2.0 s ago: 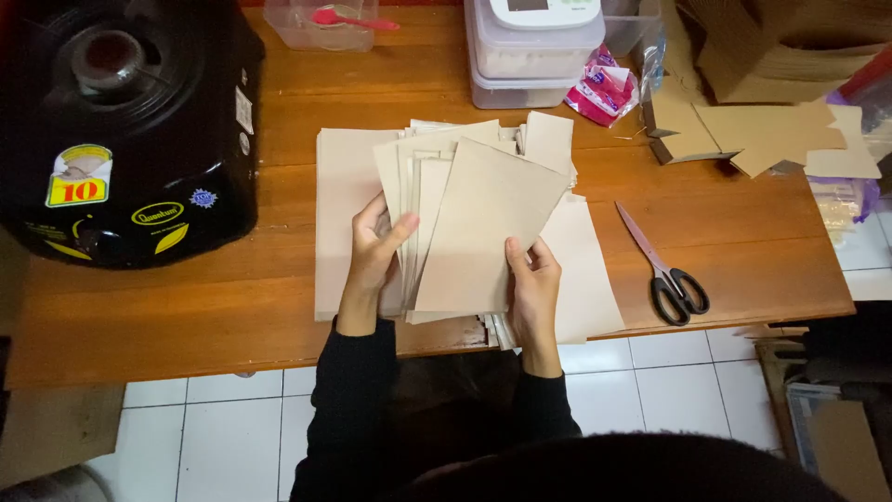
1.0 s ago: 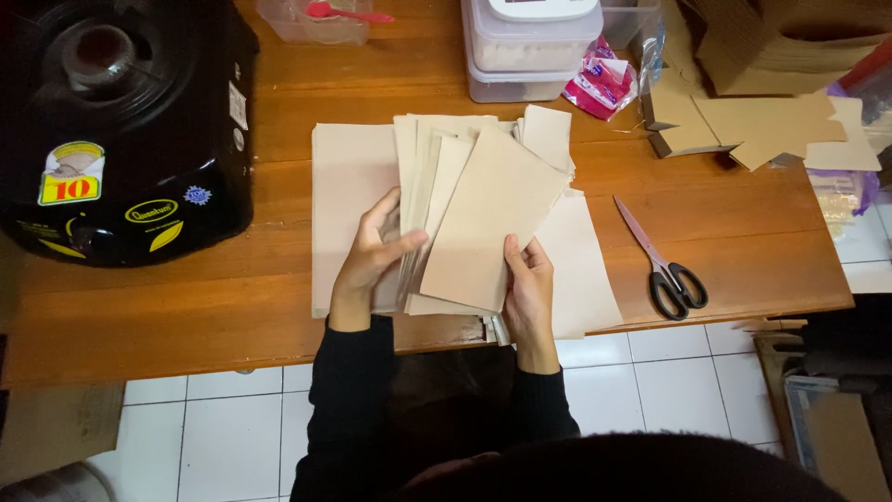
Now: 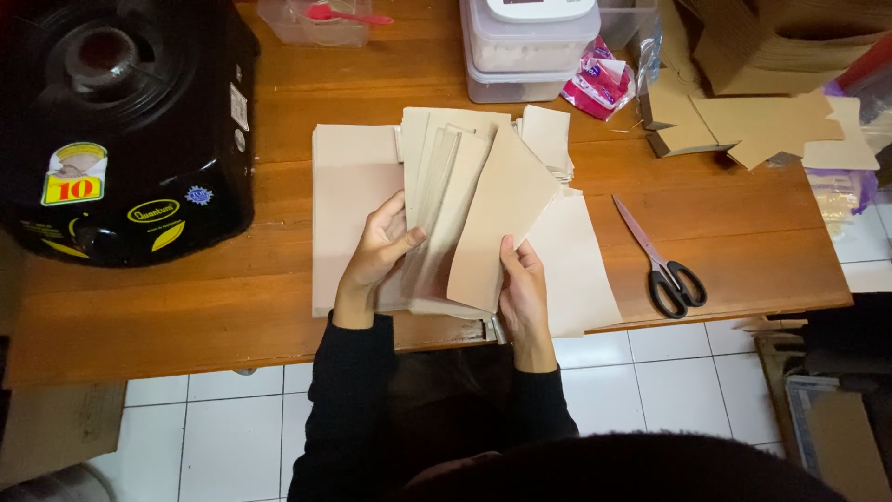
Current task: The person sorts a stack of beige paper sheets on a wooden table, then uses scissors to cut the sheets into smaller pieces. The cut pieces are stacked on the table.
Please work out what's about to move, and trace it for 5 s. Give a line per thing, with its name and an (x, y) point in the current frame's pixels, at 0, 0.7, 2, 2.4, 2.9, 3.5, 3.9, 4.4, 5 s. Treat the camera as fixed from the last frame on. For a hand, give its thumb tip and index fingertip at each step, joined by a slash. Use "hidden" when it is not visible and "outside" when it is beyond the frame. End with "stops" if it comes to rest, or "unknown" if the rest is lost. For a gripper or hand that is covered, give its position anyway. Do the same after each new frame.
fanned bunch of beige paper sheets: (467, 212) (459, 217) (448, 190) (477, 204) (441, 188) (461, 209) (461, 209) (460, 211) (468, 208)
left hand: (429, 227)/(429, 184) (430, 223)/(420, 170) (403, 194)/(376, 158) (426, 207)/(409, 168) (406, 196)/(385, 163) (419, 200)/(407, 171) (422, 211)/(419, 181) (425, 209)/(423, 179) (413, 204)/(399, 178)
right hand: (511, 235)/(501, 226) (496, 240)/(485, 228) (544, 239)/(558, 213) (534, 242)/(540, 250) (581, 250)/(605, 240) (507, 240)/(519, 222) (506, 243)/(513, 223) (498, 245)/(499, 229) (523, 246)/(527, 243)

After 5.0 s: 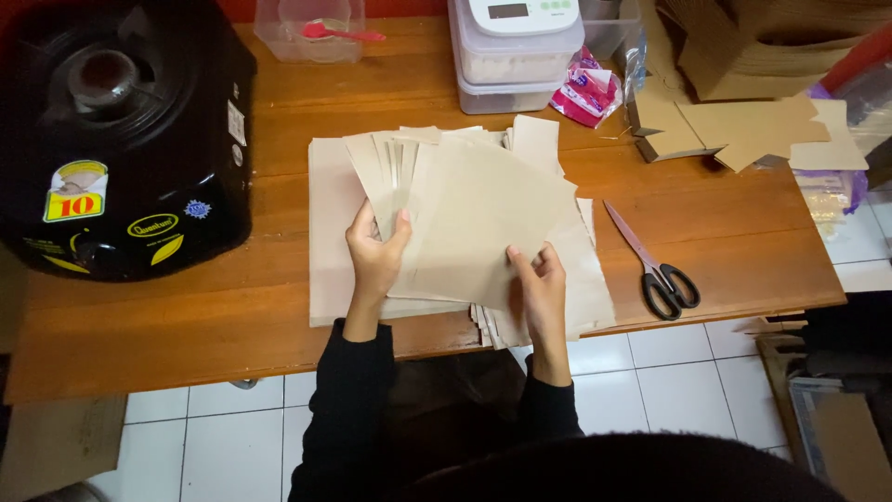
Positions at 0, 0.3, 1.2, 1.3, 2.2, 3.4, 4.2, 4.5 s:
fanned bunch of beige paper sheets: (460, 216) (424, 208) (461, 230) (461, 231) (463, 236) (464, 240) (459, 241) (457, 241)
left hand: (406, 214)/(391, 189) (383, 203)/(361, 179) (413, 217)/(414, 195) (419, 221)/(419, 200) (416, 221)/(424, 194) (435, 243)/(431, 205) (426, 228)/(434, 210) (426, 227)/(432, 210)
right hand: (516, 253)/(520, 249) (636, 275)/(664, 281) (504, 255)/(513, 239) (501, 251)/(508, 235) (492, 249)/(491, 234) (500, 250)/(498, 238) (495, 254)/(487, 240) (492, 253)/(483, 241)

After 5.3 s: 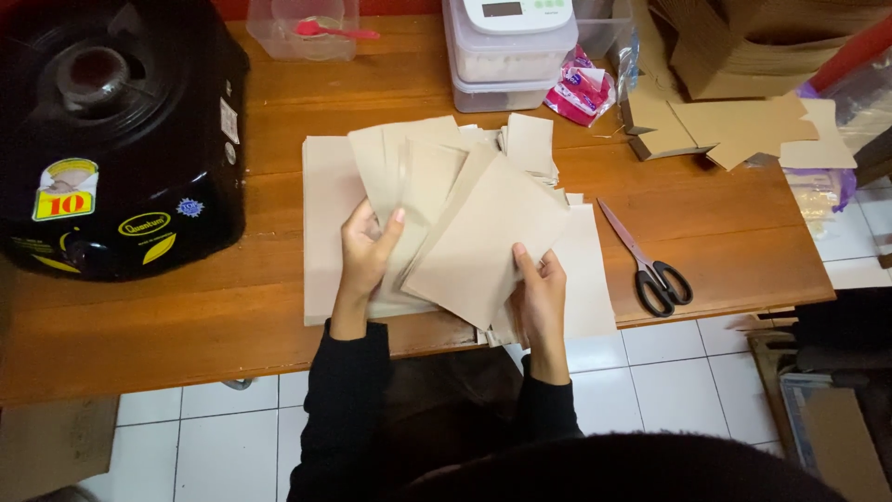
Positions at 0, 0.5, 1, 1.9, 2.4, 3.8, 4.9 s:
fanned bunch of beige paper sheets: (449, 223) (398, 208) (421, 216) (459, 235) (456, 239) (449, 257) (409, 247)
left hand: (405, 209)/(399, 186) (345, 189)/(334, 165) (366, 207)/(357, 187) (420, 220)/(418, 205) (423, 222)/(423, 213) (434, 247)/(413, 220) (360, 264)/(342, 252)
right hand: (517, 246)/(517, 243) (599, 252)/(616, 249) (565, 251)/(610, 232) (502, 254)/(516, 233) (494, 256)/(500, 238) (491, 264)/(468, 260) (479, 302)/(467, 286)

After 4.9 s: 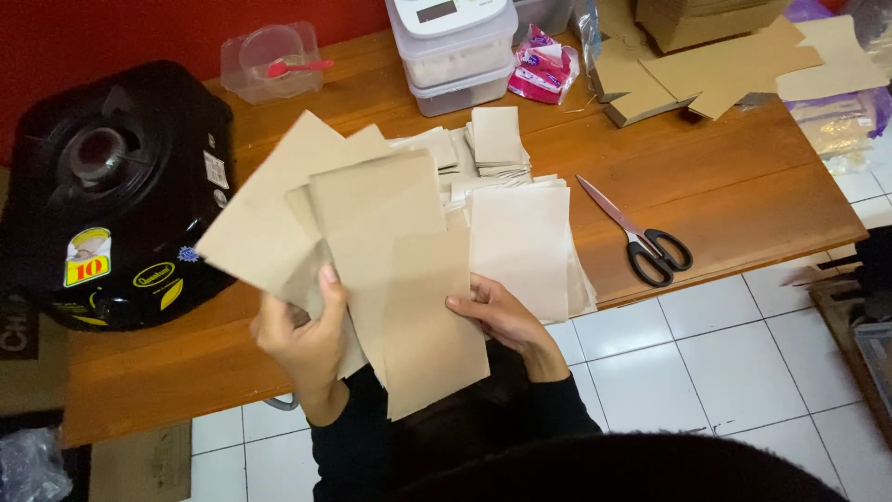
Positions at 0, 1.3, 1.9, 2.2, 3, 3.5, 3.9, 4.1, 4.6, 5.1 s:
fanned bunch of beige paper sheets: (369, 258) (396, 299) (444, 278) (447, 280) (466, 288) (470, 278) (349, 287) (390, 286) (449, 289) (421, 262)
left hand: (320, 282)/(299, 274) (345, 284)/(325, 269) (394, 289)/(383, 271) (400, 286)/(381, 255) (407, 281)/(385, 244) (405, 283)/(383, 245) (322, 299)/(276, 274) (368, 291)/(319, 268) (400, 288)/(380, 252) (399, 303)/(419, 294)
right hand: (451, 301)/(442, 286) (539, 251)/(570, 223) (473, 282)/(489, 260) (484, 277)/(497, 258) (504, 273)/(523, 259) (519, 265)/(540, 255) (536, 233)/(567, 199) (501, 267)/(511, 236) (473, 281)/(493, 257) (422, 365)/(407, 333)

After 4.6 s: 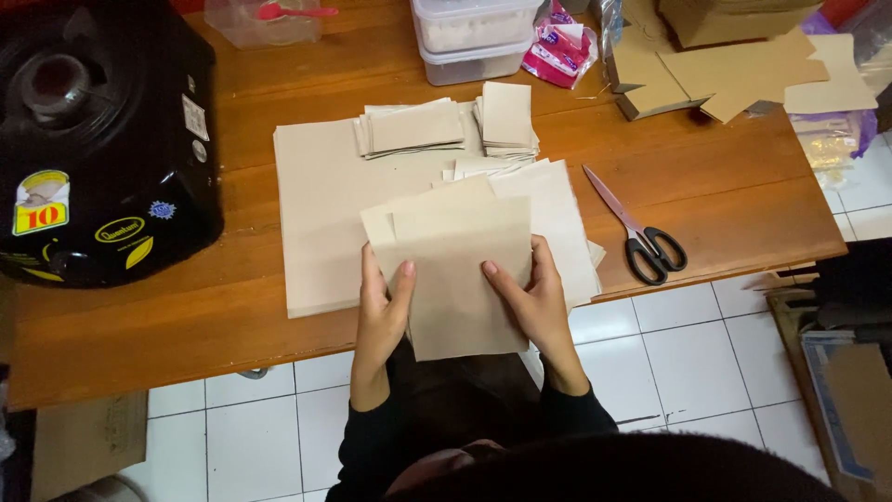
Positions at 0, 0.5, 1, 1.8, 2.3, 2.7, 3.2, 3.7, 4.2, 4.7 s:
fanned bunch of beige paper sheets: (457, 269) (432, 239) (468, 270) (468, 240) (477, 264) (405, 242) (456, 248) (458, 253) (362, 269) (409, 311)
left hand: (407, 265)/(386, 225) (402, 280)/(423, 272) (411, 269)/(428, 265) (425, 267)/(431, 258) (413, 255)/(424, 247) (378, 271)/(379, 262) (422, 268)/(429, 259) (416, 283)/(454, 267) (280, 278)/(306, 265) (389, 312)/(377, 294)
right hand: (483, 263)/(504, 240) (432, 348)/(419, 314) (511, 262)/(535, 259) (439, 307)/(455, 256) (525, 243)/(538, 236) (572, 272)/(576, 270) (450, 293)/(467, 271) (436, 308)/(470, 270) (658, 281)/(650, 296) (449, 294)/(464, 255)

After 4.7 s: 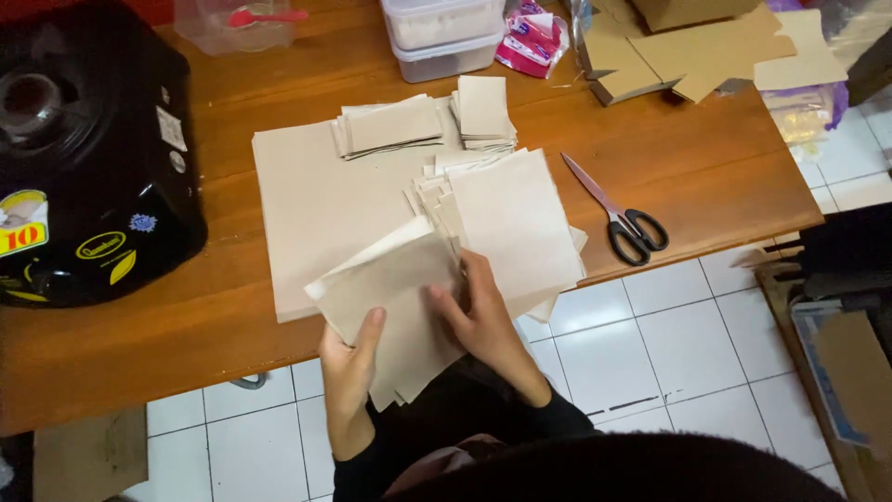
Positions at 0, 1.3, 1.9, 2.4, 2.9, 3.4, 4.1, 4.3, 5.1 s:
thick pile of beige paper sheets: (509, 230) (508, 238) (509, 238) (500, 233) (495, 240) (521, 264) (414, 219) (423, 229) (422, 217)
left hand: (377, 311)/(365, 295) (428, 249)/(387, 207) (435, 238)/(427, 239) (442, 228)/(402, 206) (435, 230)/(395, 222) (509, 230)/(490, 238) (387, 209)/(313, 186) (384, 212)/(323, 179) (386, 204)/(341, 166)
right hand: (434, 289)/(448, 250) (543, 219)/(574, 201) (549, 217)/(578, 190) (532, 214)/(562, 206) (518, 230)/(554, 220) (540, 241)/(575, 234) (473, 226)/(484, 191) (460, 214)/(495, 192) (448, 211)/(477, 186)

